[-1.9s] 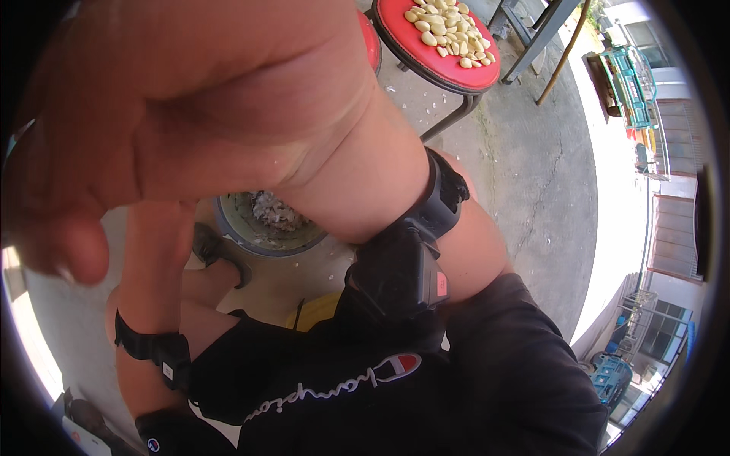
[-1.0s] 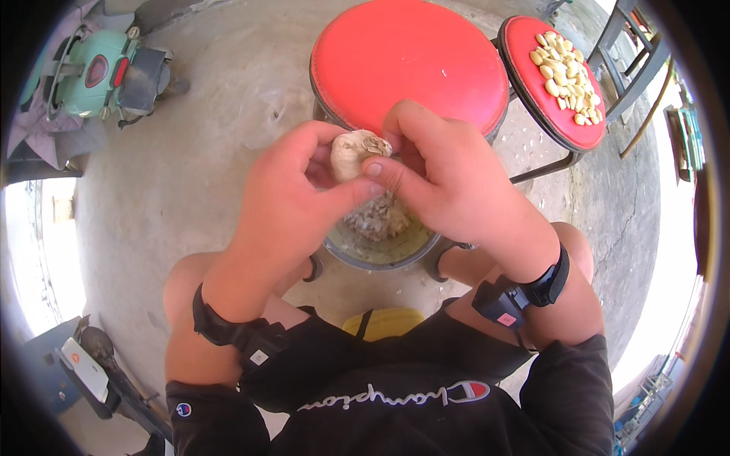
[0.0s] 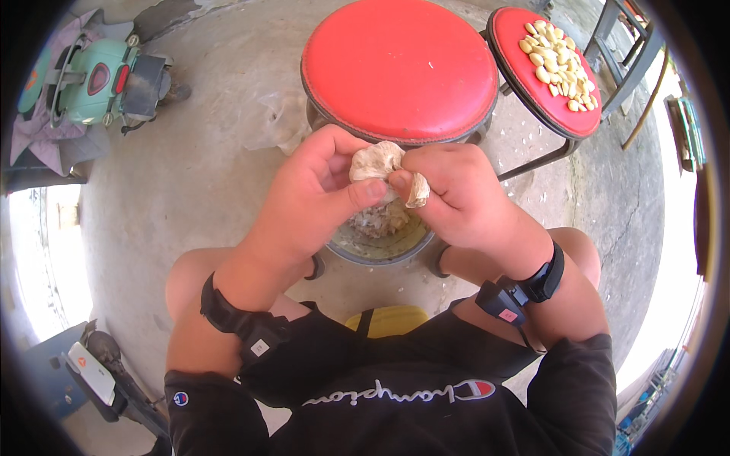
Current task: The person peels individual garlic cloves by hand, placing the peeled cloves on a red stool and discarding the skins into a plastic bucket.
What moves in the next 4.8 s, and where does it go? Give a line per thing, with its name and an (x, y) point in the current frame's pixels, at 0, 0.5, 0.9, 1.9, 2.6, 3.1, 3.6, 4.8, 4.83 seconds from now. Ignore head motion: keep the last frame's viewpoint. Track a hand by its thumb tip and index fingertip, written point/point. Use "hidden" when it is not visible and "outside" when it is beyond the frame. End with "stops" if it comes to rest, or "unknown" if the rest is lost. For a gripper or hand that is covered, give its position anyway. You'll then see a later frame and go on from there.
garlic bulb: (375, 163) (367, 170) (354, 176) (328, 127) (370, 139) (407, 151) (413, 153) (388, 81) (384, 77)
dry garlic stem piece: (417, 190) (425, 177) (424, 165) (438, 135) hidden hidden hidden hidden hidden
left hand: (382, 183)/(375, 152) (370, 173)/(375, 150) (352, 167)/(364, 157) (304, 122)/(330, 115) (350, 144)/(360, 124) (400, 146)/(402, 142) (400, 140)/(411, 140) (382, 91)/(364, 67) (380, 87)/(362, 64)
right hand: (402, 185)/(411, 188) (396, 177)/(411, 192) (395, 161)/(402, 194) (411, 131)/(428, 166) (391, 185)/(392, 182) (401, 168)/(409, 145) (419, 157)/(412, 135) (409, 81)/(413, 81) (406, 83)/(412, 82)

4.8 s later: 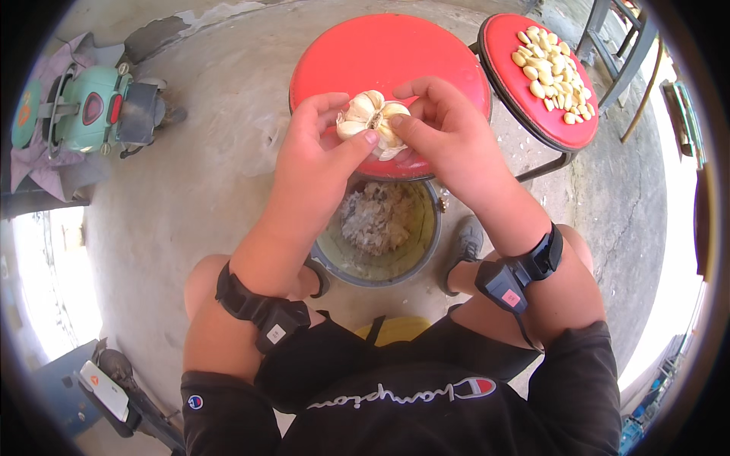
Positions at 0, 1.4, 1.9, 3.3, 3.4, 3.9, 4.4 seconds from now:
garlic bulb: (372, 121) (370, 67) stops
garlic section with loose skin: hidden (374, 119) (373, 118) (390, 180) (392, 184) (396, 195) (398, 199)
left hand: (369, 128)/(350, 99) (374, 118)/(378, 104) (371, 120)/(377, 104) (378, 180)/(382, 154) (382, 187)/(385, 160) (393, 203)/(391, 168) (391, 209)/(393, 177)
right hand: (396, 120)/(402, 116) (418, 100)/(427, 101) (397, 110)/(397, 115) (403, 181)/(416, 179) (405, 189)/(420, 182) (415, 212)/(429, 193) (414, 211)/(431, 197)

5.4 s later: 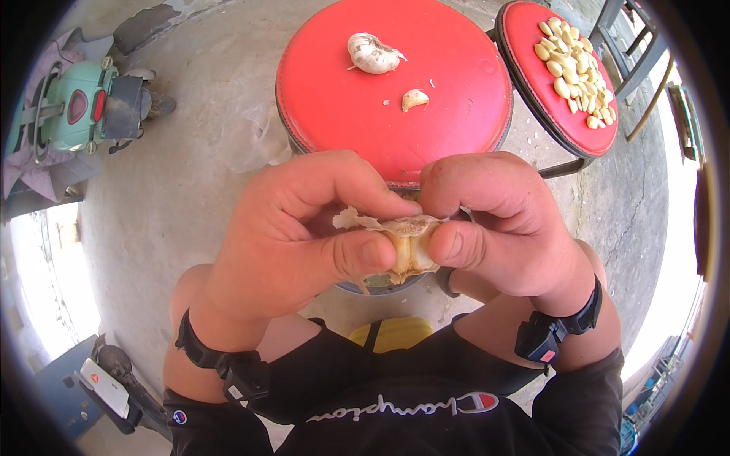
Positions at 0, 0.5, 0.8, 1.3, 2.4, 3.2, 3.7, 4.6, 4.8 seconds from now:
garlic bulb: (373, 54) (373, 54) (373, 54) (373, 54) (373, 54) (369, 53) (421, 183) (351, 267) (359, 271)
garlic clove: (414, 99) (414, 99) (414, 99) (414, 99) (442, 103) stops
left hand: (404, 262)/(398, 208) (404, 263)/(398, 208) (404, 265)/(396, 212) (372, 241)/(368, 231) (353, 97)/(364, 49) (355, 63)/(336, 72) (358, 120)/(360, 103) (364, 172)/(366, 179) (362, 167)/(367, 178)
right hand: (431, 267)/(447, 233) (430, 264)/(448, 234) (425, 266)/(445, 232) (455, 126)/(463, 119) (441, 98)/(446, 89) (427, 214)/(419, 203) (425, 137)/(420, 121) (383, 157)/(382, 184) (385, 155)/(378, 177)

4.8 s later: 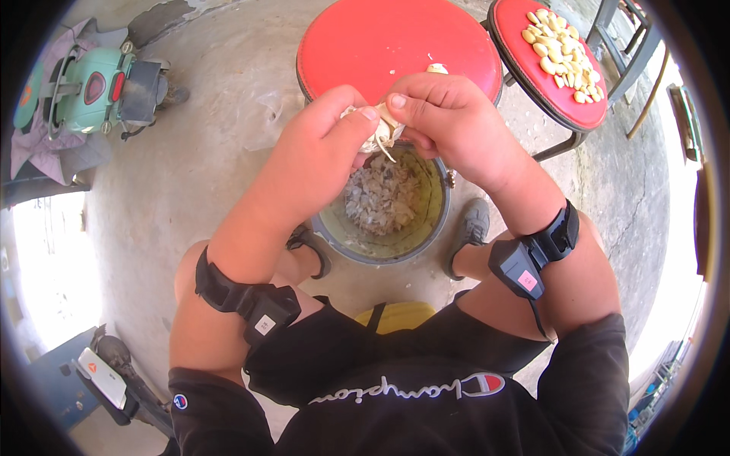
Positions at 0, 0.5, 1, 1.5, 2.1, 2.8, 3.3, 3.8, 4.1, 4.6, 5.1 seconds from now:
garlic bulb: (375, 128) (349, 123) (377, 122) (382, 126) (379, 105) (386, 122) (375, 89) (340, 73) (310, 101) (334, 141) (328, 129)
garlic clove: hidden hidden hidden (408, 96) (417, 82) stops
garlic clove: hidden hidden hidden hidden hidden (401, 101) (441, 44) (443, 62) (444, 74) stops
left hand: (373, 111)/(376, 125) (332, 95)/(359, 107) (378, 106)/(392, 113) (384, 110)/(402, 119) (376, 95)/(388, 102) (387, 94)/(403, 113) (376, 74)/(379, 91) (363, 74)/(345, 58) (345, 91)/(329, 80) (317, 106)/(345, 106) (300, 126)/(325, 103)
right hand: (392, 101)/(385, 123) (403, 83)/(384, 103) (404, 83)/(393, 98) (415, 82)/(397, 103) (422, 86)/(430, 69) (403, 108)/(407, 106) (439, 56)/(436, 45) (434, 67)/(429, 56) (376, 368)/(412, 352) (359, 366)/(381, 352) (401, 455)/(410, 446)

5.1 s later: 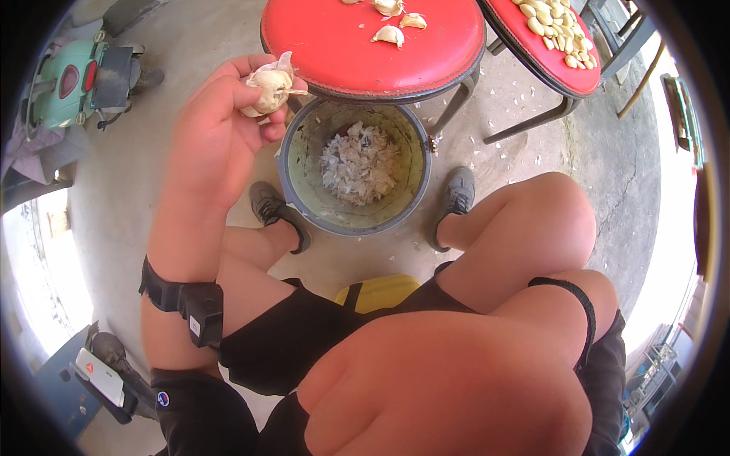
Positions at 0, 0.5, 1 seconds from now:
garlic bulb: (269, 88) (250, 95) (298, 88)
left hand: (242, 89)/(272, 63) (229, 92)/(269, 63) (275, 81)/(300, 67)
right hand: outside (306, 403)/(291, 394) (354, 99)/(349, 70)

